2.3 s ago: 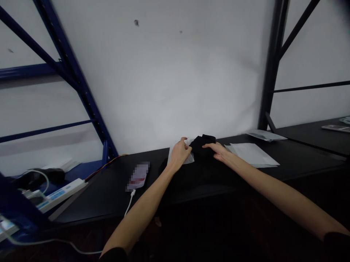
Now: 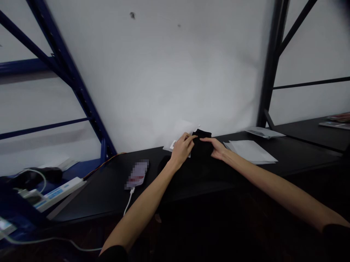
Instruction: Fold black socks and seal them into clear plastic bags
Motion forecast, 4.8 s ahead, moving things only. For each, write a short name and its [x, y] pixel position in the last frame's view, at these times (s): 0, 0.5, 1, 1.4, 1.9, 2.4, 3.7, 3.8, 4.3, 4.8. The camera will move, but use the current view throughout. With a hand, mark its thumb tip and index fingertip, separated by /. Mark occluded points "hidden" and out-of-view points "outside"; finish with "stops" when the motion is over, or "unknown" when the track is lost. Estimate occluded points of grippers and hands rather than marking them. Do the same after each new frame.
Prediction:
black sock: [201, 143] [201, 143] [200, 144] [197, 146] [199, 149] [199, 150] [193, 148] [192, 147] [195, 153] [194, 155]
clear plastic bag with barcode label: [179, 142] [188, 139] [190, 144] [190, 147] [198, 151] [199, 152] [193, 150] [193, 149] [195, 154] [194, 156]
left hand: [193, 141]/[198, 136] [201, 148]/[206, 146] [198, 141]/[203, 136] [180, 130]/[179, 129] [195, 139]/[193, 136] [198, 142]/[196, 141] [193, 141]/[190, 141] [192, 141]/[189, 140] [190, 139]/[184, 139] [198, 136]/[195, 137]

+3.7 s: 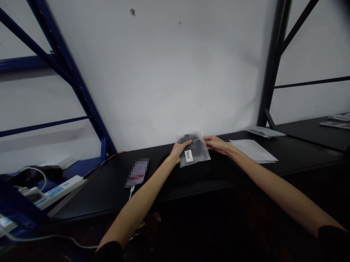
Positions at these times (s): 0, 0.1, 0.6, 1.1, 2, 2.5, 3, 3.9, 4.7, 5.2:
black sock: [193, 147] [192, 146] [195, 152] [194, 154] [194, 153] [186, 148] [182, 148] hidden hidden hidden
clear plastic bag with barcode label: [193, 149] [193, 148] [195, 153] [194, 154] [194, 153] [185, 148] [181, 148] [188, 135] stops
left hand: [193, 140]/[190, 140] [192, 140]/[189, 139] [190, 138]/[184, 138] [198, 135]/[195, 136] [194, 129]/[195, 131] [179, 124]/[181, 125] [179, 125]/[181, 127] [183, 135]/[186, 136] [182, 152]/[181, 148] [180, 150]/[182, 147]
right hand: [200, 142]/[198, 143] [202, 137]/[200, 140] [199, 139]/[201, 142] [197, 141]/[200, 142] [198, 134]/[201, 138] [194, 139]/[197, 143] [190, 147]/[196, 151] [191, 134]/[190, 135] [209, 144]/[205, 140] [216, 142]/[209, 142]

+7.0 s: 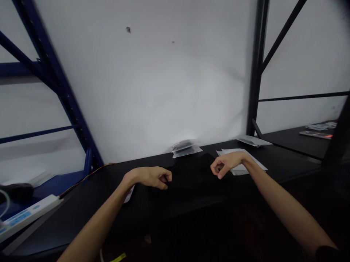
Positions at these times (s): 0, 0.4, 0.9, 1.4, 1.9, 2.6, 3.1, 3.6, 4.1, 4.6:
black sock: [191, 175] [186, 163] [186, 167] [183, 168] [181, 175] [182, 165] [198, 159] [196, 163] [193, 166] [190, 163]
left hand: [166, 189]/[168, 185] [165, 164]/[164, 164] [160, 174]/[162, 168] [159, 177]/[160, 169] [151, 184]/[165, 173] [168, 156]/[175, 155] [193, 159]/[197, 151] [189, 163]/[195, 160] [185, 175]/[193, 163] [176, 167]/[187, 163]
right hand: [221, 180]/[220, 177] [208, 154]/[212, 155] [212, 160]/[210, 155] [207, 155]/[204, 151] [180, 184]/[170, 171] [181, 173]/[179, 176] [194, 153]/[196, 153] [200, 162]/[198, 160] [199, 164]/[198, 165] [196, 160]/[200, 162]

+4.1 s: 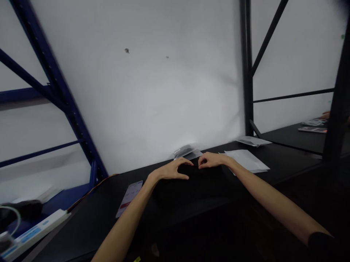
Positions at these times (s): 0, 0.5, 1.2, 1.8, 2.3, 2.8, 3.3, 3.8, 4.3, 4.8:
black sock: [194, 170] [192, 168] [195, 164] [191, 164] [193, 171] [193, 171] [193, 171] [193, 171] [194, 170] [195, 161]
clear plastic bag: [246, 160] [246, 160] [246, 160] [246, 160] [246, 161] [221, 157] [189, 151] [184, 153] stops
left hand: [187, 180]/[194, 167] [179, 173]/[189, 168] [191, 165]/[197, 155] [199, 171]/[187, 155] [195, 175]/[200, 160] [201, 177]/[202, 162] [189, 159]/[189, 153] [179, 156]/[182, 152] [181, 158]/[184, 155] [180, 159]/[182, 158]
right hand: [200, 168]/[200, 169] [197, 164]/[202, 166] [195, 155]/[199, 167] [193, 157]/[194, 164] [222, 150]/[227, 148] unknown

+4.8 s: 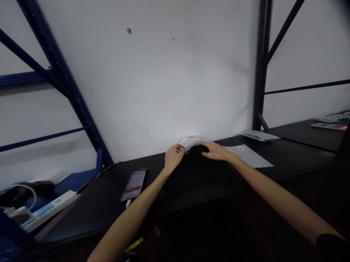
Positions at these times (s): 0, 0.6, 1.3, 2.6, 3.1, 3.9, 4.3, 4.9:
black sock: [199, 152] [198, 152] [191, 147] [200, 151] [199, 153] [198, 155] [198, 152] [198, 152]
clear plastic bag: [187, 144] [183, 147] [172, 157] [167, 164] [168, 165] [176, 154] [185, 147] [187, 139]
left hand: [183, 150]/[185, 149] [193, 158]/[194, 149] [189, 152]/[187, 149] [171, 170]/[174, 166] [174, 172]/[176, 167] [176, 161]/[181, 158] [182, 151]/[190, 144] [185, 147]/[190, 142]
right hand: [203, 154]/[195, 148] [204, 152]/[195, 148] [194, 148]/[197, 160] [199, 149]/[196, 149] [199, 152]/[195, 152] [198, 155]/[195, 155] [199, 152]/[195, 152] [197, 152]/[197, 148]

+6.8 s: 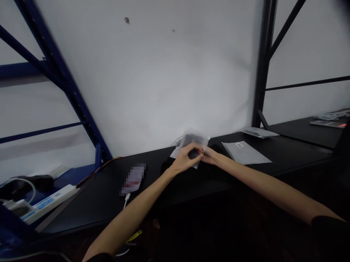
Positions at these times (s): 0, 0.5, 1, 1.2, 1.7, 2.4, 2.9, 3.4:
black sock: hidden [193, 146] [193, 148] [192, 148] [184, 145] [191, 160] [188, 161] [192, 158]
clear plastic bag: [193, 146] [194, 147] [194, 150] [193, 149] [185, 147] [192, 160] [190, 162] [192, 159]
left hand: [200, 152]/[201, 151] [181, 139]/[187, 141] [191, 144]/[190, 142] [192, 145]/[191, 142] [182, 142]/[179, 140] [190, 142]/[188, 138] [188, 142]/[187, 145] [191, 137]/[188, 141]

